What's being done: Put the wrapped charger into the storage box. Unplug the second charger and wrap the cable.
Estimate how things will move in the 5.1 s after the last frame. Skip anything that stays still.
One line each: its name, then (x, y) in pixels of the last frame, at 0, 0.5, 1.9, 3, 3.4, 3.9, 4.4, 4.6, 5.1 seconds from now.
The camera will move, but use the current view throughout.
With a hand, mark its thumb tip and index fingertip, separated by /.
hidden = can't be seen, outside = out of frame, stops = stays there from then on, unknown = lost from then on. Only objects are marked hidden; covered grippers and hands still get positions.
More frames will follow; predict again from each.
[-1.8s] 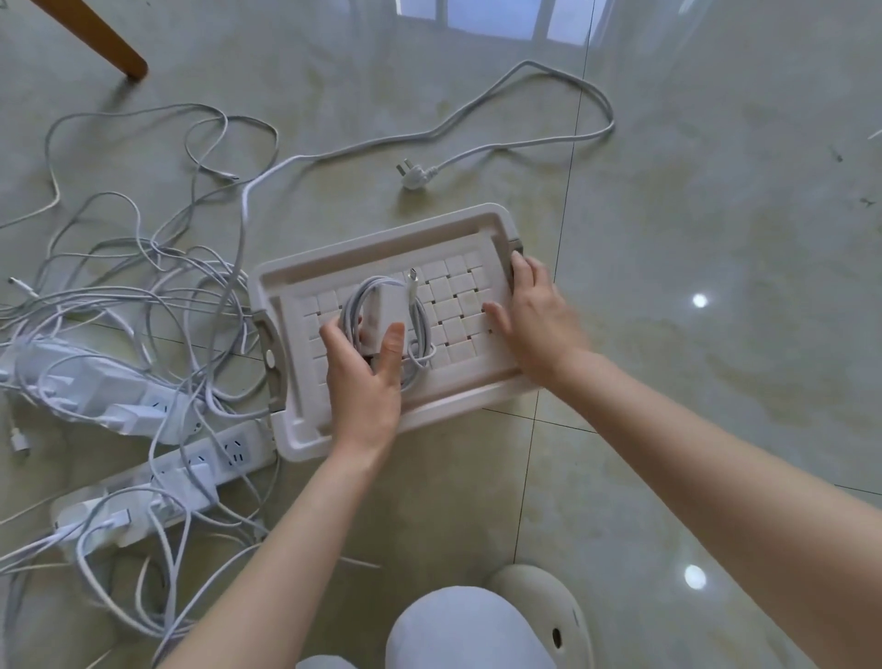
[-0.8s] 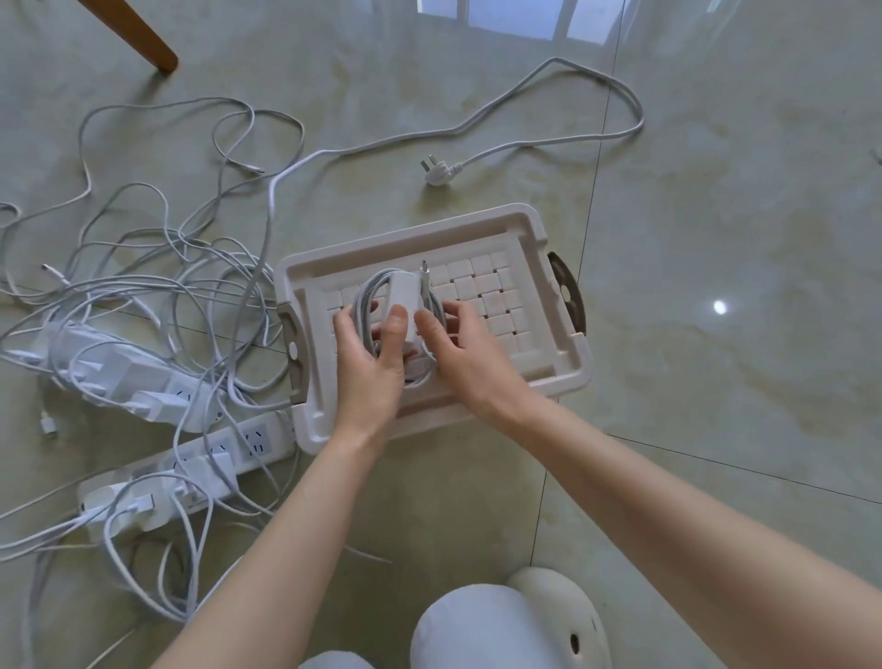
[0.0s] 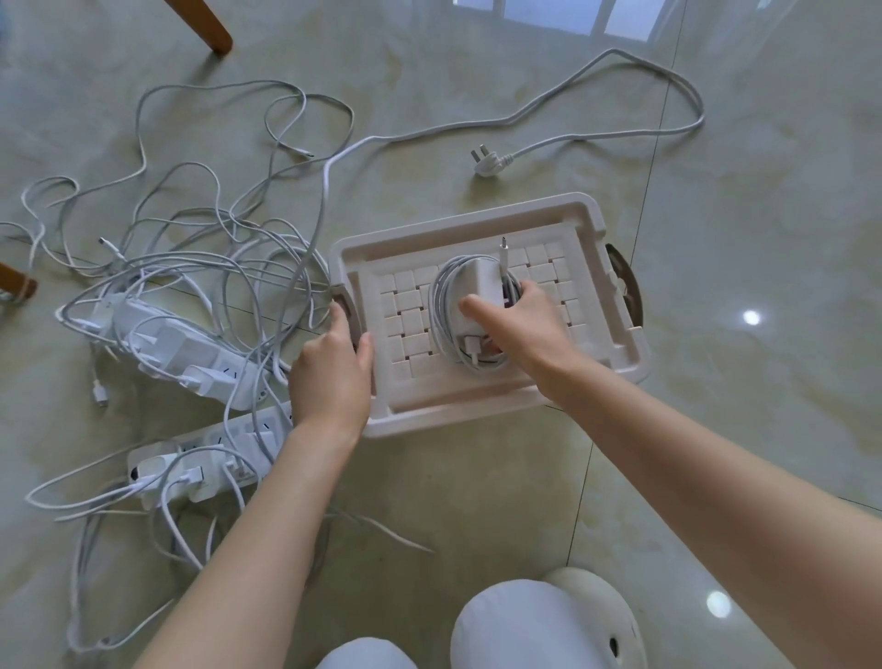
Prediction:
white charger with coiled cable: (475, 303) (489, 289) (700, 113) (595, 338) (578, 324) stops
beige woven-pattern box lid: (487, 312) (487, 312) (581, 57) (475, 192) stops
beige plastic storage box: (489, 327) (489, 327) (489, 327) (683, 319) (689, 316) (691, 316) (661, 297) stops
left hand: (362, 327)/(329, 288) (347, 342)/(347, 373) (463, 145)/(463, 160) (536, 336)/(539, 317) (566, 316)/(542, 303) (553, 339)/(537, 294) (180, 431)/(199, 400) (135, 478)/(167, 440) (199, 488)/(210, 443)
right hand: (458, 299)/(481, 295) (474, 284)/(506, 280) (702, 91)/(695, 128) (594, 318)/(629, 325) (573, 335)/(607, 312) (596, 296)/(596, 272) (348, 369)/(321, 354) (259, 424)/(202, 415) (239, 505)/(250, 446)

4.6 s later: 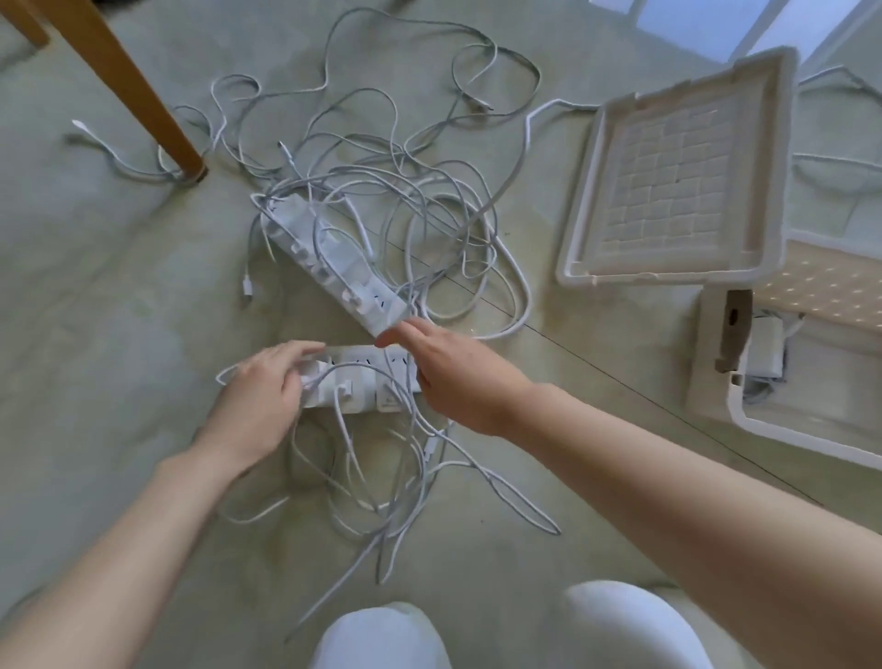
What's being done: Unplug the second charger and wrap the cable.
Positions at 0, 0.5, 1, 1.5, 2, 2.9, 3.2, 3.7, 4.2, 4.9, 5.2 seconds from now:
white charger with long cable: (394, 386) (393, 387) (389, 393) (383, 386) (393, 390) (132, 489) outside hidden hidden hidden hidden
left hand: (294, 373)/(322, 347) (337, 401)/(353, 362) (363, 390)/(357, 359) (370, 389)/(357, 354) (353, 404)/(344, 349) (88, 434)/(157, 491) unknown
right hand: (431, 354)/(378, 331) (379, 427)/(390, 375) (383, 383)/(373, 357) (369, 392)/(374, 358) (364, 414)/(390, 365) (98, 429)/(160, 451) unknown

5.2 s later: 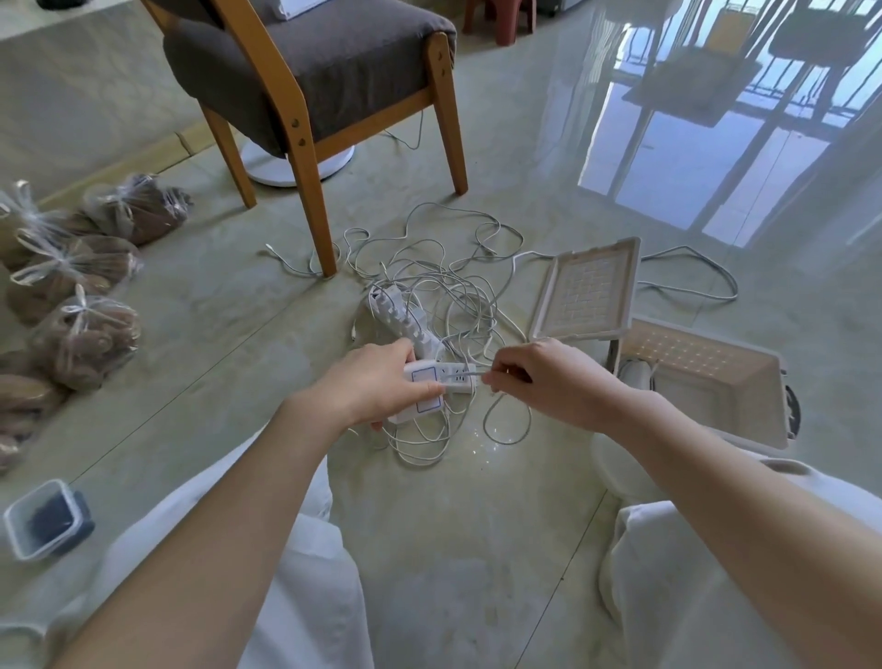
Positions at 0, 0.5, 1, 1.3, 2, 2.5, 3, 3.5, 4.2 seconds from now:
white charger with long cable: (419, 389) (420, 345) (426, 340) (432, 313) (449, 337) (412, 344) (420, 308) (448, 326) (407, 367)
left hand: (444, 382)/(408, 377) (441, 348)/(414, 339) (424, 307)/(408, 317) (415, 294)/(436, 306) (450, 298)/(461, 333) (424, 334)/(397, 336) (401, 286)/(405, 300) (440, 294)/(474, 312) (422, 363)/(397, 355)
right hand: (482, 370)/(493, 382) (504, 308)/(504, 324) (464, 342)/(463, 347) (432, 383)/(435, 373) (475, 363)/(500, 385) (483, 326)/(493, 345) (441, 389)/(415, 369) (488, 387)/(485, 403) (532, 352)/(511, 355)

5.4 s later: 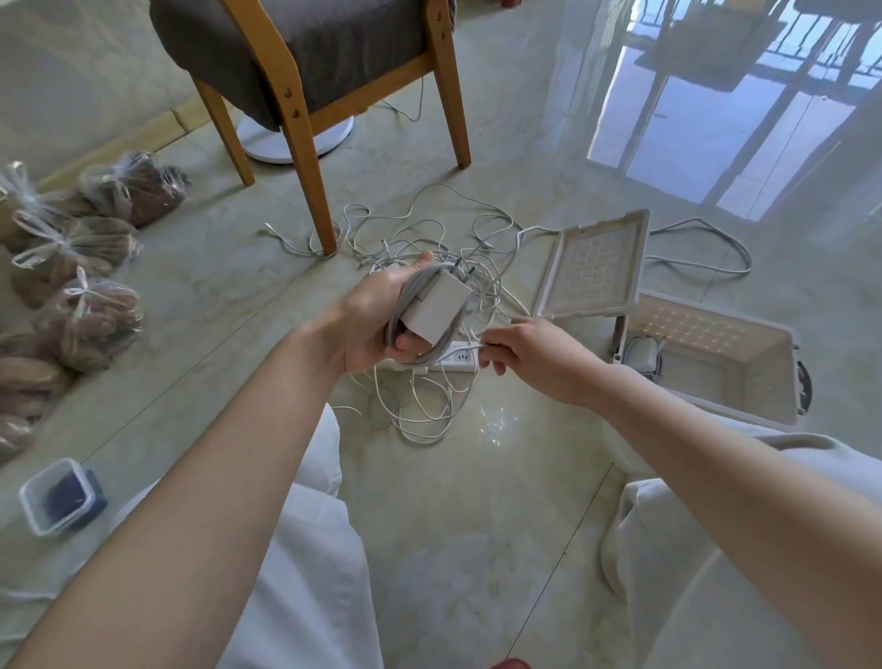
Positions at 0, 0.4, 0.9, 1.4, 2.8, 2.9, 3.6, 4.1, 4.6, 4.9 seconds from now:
white charger with long cable: (434, 308) (448, 356) (408, 306) (411, 276) (428, 296) (442, 295) (450, 370) (444, 318) (432, 309) (461, 293)
left hand: (433, 254)/(455, 318) (481, 297)/(465, 367) (418, 304)/(389, 289) (397, 252)/(393, 270) (421, 265)/(409, 282) (423, 261)/(439, 286) (480, 347)/(447, 360) (465, 304)/(452, 303) (423, 278)/(420, 295) (444, 267)/(481, 287)
right hand: (487, 343)/(486, 363) (481, 333)/(474, 335) (460, 324)/(460, 337) (446, 341)/(452, 354) (428, 376)/(428, 375) (432, 389)/(419, 373) (501, 320)/(506, 325) (531, 288)/(521, 307) (444, 372)/(433, 368) (456, 387)/(444, 385)

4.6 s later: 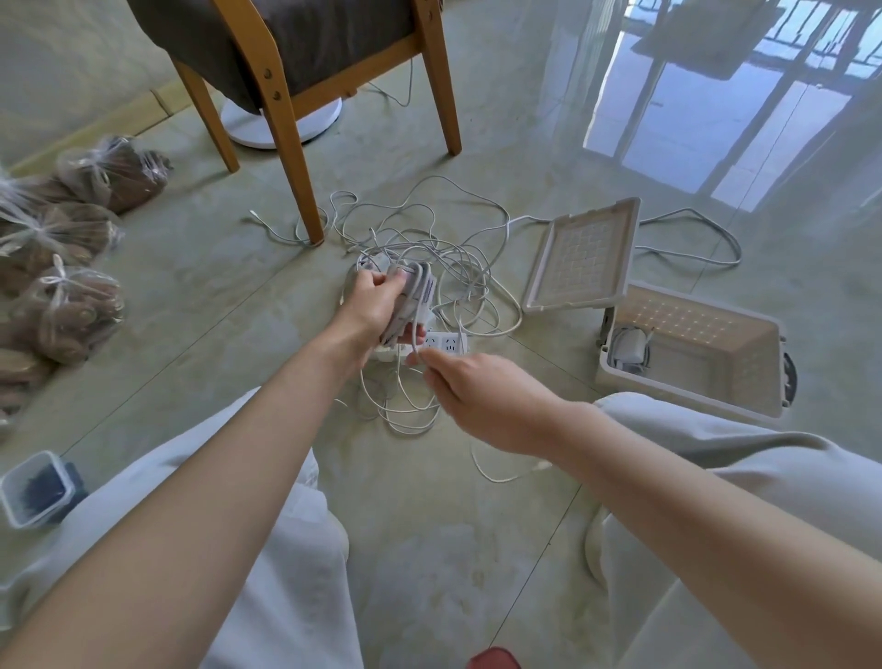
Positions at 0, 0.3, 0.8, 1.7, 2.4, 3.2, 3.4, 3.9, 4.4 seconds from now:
white charger with long cable: (411, 299) (441, 283) (422, 385) (429, 295) (408, 310) (423, 318) (432, 325) (433, 329) (441, 311)
left hand: (403, 268)/(401, 285) (423, 256)/(461, 277) (455, 367)/(420, 376) (425, 260)/(426, 285) (409, 265)/(425, 294) (428, 261)/(440, 306) (426, 265)/(440, 303) (426, 257)/(441, 298) (464, 322)/(456, 273)
right hand: (421, 365)/(412, 360) (435, 380)/(424, 377) (476, 345)/(471, 369) (408, 395)/(409, 385) (463, 333)/(482, 342) (402, 357)/(401, 334) (413, 332)/(430, 312) (419, 328)/(432, 317) (451, 293)/(419, 319)

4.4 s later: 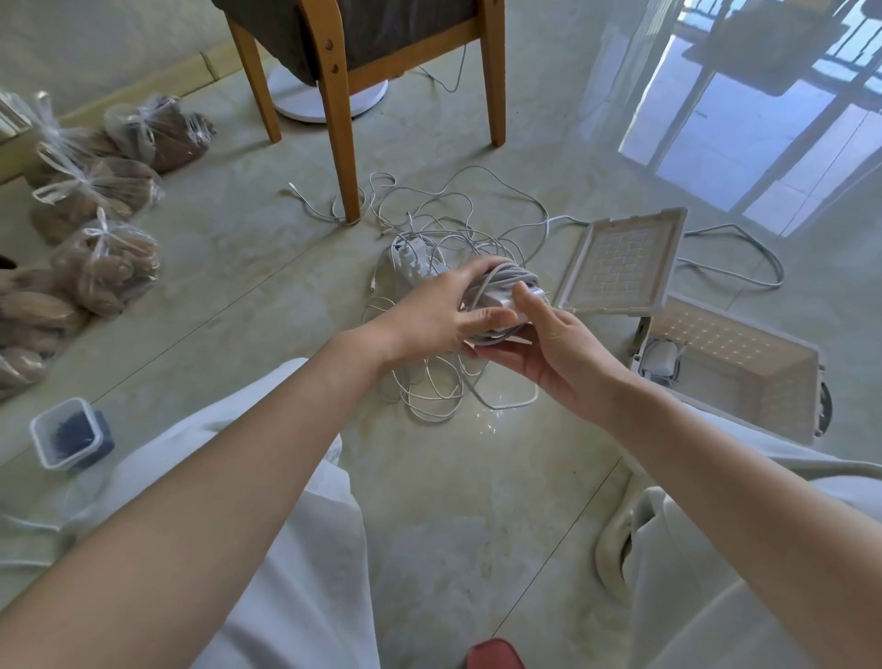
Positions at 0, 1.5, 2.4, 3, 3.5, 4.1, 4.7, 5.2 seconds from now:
white charger with long cable: (499, 301) (489, 276) (484, 287) (500, 321) (492, 338) (468, 336) (506, 307) (516, 313)
left hand: (524, 314)/(516, 265) (481, 240)/(478, 271) (458, 256)/(474, 280) (487, 288)/(489, 314) (503, 308)/(490, 328) (473, 312)/(465, 345) (501, 278)/(524, 324) (529, 291)/(515, 304)
right hand: (512, 284)/(476, 307) (518, 370)/(507, 371) (511, 345)/(496, 353) (536, 324)/(538, 313) (505, 336)/(506, 339) (598, 299)/(580, 306) (540, 331)/(531, 353) (541, 331)/(535, 346)

